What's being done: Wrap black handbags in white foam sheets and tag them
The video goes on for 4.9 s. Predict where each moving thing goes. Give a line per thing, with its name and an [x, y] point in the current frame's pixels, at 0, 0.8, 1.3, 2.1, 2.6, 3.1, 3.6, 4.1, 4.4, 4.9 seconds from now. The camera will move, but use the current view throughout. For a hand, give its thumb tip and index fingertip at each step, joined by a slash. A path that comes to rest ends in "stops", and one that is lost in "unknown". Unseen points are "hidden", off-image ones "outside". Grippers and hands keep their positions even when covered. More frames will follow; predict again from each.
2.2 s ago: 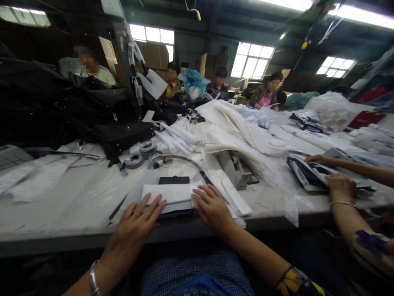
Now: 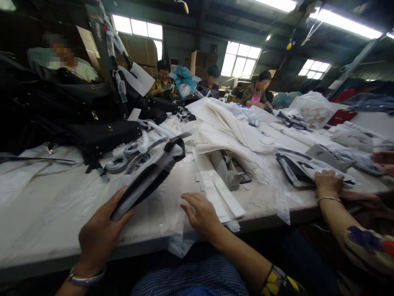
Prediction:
black handbag with white foam wrap: [148, 178] [175, 187] [176, 188] [178, 197] [181, 198] [181, 198] [184, 198] [186, 199] stops
translucent wrapping strip: [182, 226] [172, 252] [172, 252] [158, 185] [153, 164] [132, 162] [160, 209] [164, 204] [165, 220] [168, 224]
left hand: [129, 204]/[122, 186] [164, 212]/[168, 193] [161, 209]/[172, 198] [159, 220]/[173, 214] [166, 227]/[180, 218] [164, 222]/[180, 214] [165, 223]/[173, 214] [164, 223]/[173, 212] stops
right hand: [179, 208]/[179, 199] [169, 203]/[162, 202] [185, 209]/[181, 208] [174, 165]/[177, 164] [161, 160]/[165, 158] [157, 167]/[154, 164] [177, 232]/[163, 228] [180, 240]/[166, 239] [196, 256]/[184, 253] [178, 257]/[172, 259]

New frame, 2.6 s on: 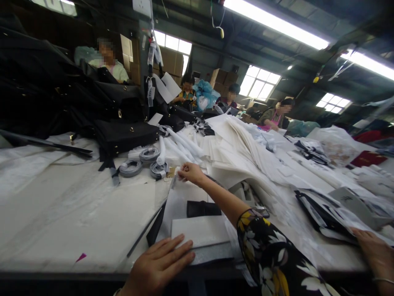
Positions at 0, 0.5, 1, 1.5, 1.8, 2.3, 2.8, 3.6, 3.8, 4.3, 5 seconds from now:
black handbag with white foam wrap: [197, 228] [198, 228] [203, 232] [204, 231] [206, 231] [206, 231] [204, 230] [205, 229] [207, 231] [205, 236] [206, 234]
translucent wrapping strip: [174, 181] [181, 200] [190, 256] [190, 245] [190, 270] [193, 276] [190, 268] outside outside outside outside
left hand: [177, 263]/[195, 255] [177, 257]/[195, 250] [177, 258]/[187, 248] [174, 256]/[188, 245] [174, 257]/[189, 245] [174, 255]/[189, 244] [174, 254]/[189, 242] [174, 251]/[189, 241] [173, 254]/[189, 245] [175, 256]/[188, 245] [174, 265]/[186, 257]
right hand: [177, 173]/[182, 172] [181, 188]/[179, 185] [193, 279]/[180, 274] [193, 289]/[178, 285] outside outside [199, 295]/[188, 290] outside outside [194, 272]/[189, 248] outside/[180, 289]

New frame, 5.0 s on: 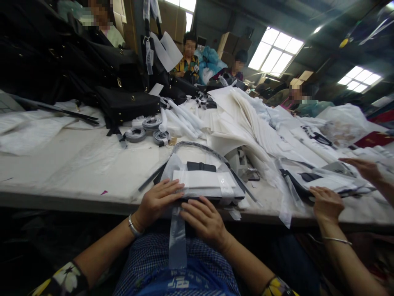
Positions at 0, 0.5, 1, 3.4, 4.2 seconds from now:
translucent wrapping strip: [178, 229] [180, 216] [180, 180] hidden [179, 174]
piece of clear tape: hidden hidden hidden [254, 170] [180, 177]
right hand: [189, 218]/[179, 212] [184, 232]/[175, 231] [181, 175]/[181, 175] [261, 174]/[258, 174] [182, 178]/[185, 177]

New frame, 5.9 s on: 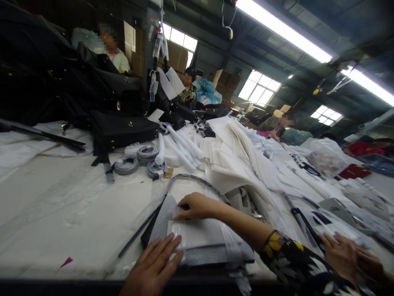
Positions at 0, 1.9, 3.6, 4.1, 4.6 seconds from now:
black handbag with white foam wrap: [198, 234] [218, 242] hidden hidden [196, 236]
coiled strap in plastic wrap: [156, 169] [158, 161] hidden hidden [185, 153]
piece of clear tape: hidden hidden [258, 229] [283, 249] [262, 247]
left hand: [165, 265]/[184, 253] [180, 166]/[172, 166] unknown
right hand: [175, 212]/[180, 207] [235, 183]/[212, 172] [258, 229]/[262, 230] [288, 265]/[283, 260] [273, 264]/[273, 260]

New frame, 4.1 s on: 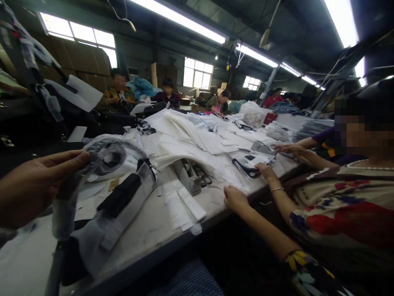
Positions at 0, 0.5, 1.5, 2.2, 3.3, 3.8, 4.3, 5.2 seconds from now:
black handbag with white foam wrap: hidden [108, 218] [96, 230] [93, 233] [91, 228] [90, 228] [95, 226] [104, 226]
coiled strap in plastic wrap: hidden [104, 159] [112, 161] [116, 156] [114, 153] [118, 153] stops
piece of clear tape: [220, 191] [210, 198] [113, 168] [107, 159] [101, 160] [104, 158] [102, 161] hidden
right hand: [225, 198]/[222, 197] [218, 204]/[218, 202] [106, 170]/[112, 172] [110, 156]/[108, 159] [112, 158]/[110, 162] [111, 161]/[108, 156] [107, 160]/[108, 158] [107, 161]/[104, 161]

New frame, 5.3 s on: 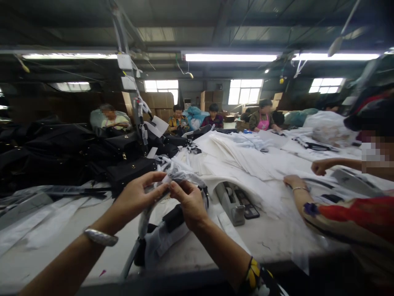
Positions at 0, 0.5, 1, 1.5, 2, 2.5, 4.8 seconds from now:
black handbag with white foam wrap: [169, 229] [172, 218] [169, 221] [170, 219] [162, 227] [160, 229] [161, 219]
coiled strap in plastic wrap: [177, 176] [173, 175] [173, 178] [173, 176] [182, 181] [184, 186] [177, 194]
piece of clear tape: hidden hidden hidden [242, 221] [175, 189] [176, 191] hidden
left hand: [169, 186]/[166, 177] [172, 188]/[165, 178] [171, 187]/[166, 178] [171, 186]/[166, 179] [173, 189]/[170, 181] [172, 194]/[175, 187] [169, 187]/[168, 187]
right hand: [172, 183]/[169, 183] [232, 192]/[233, 197] unknown

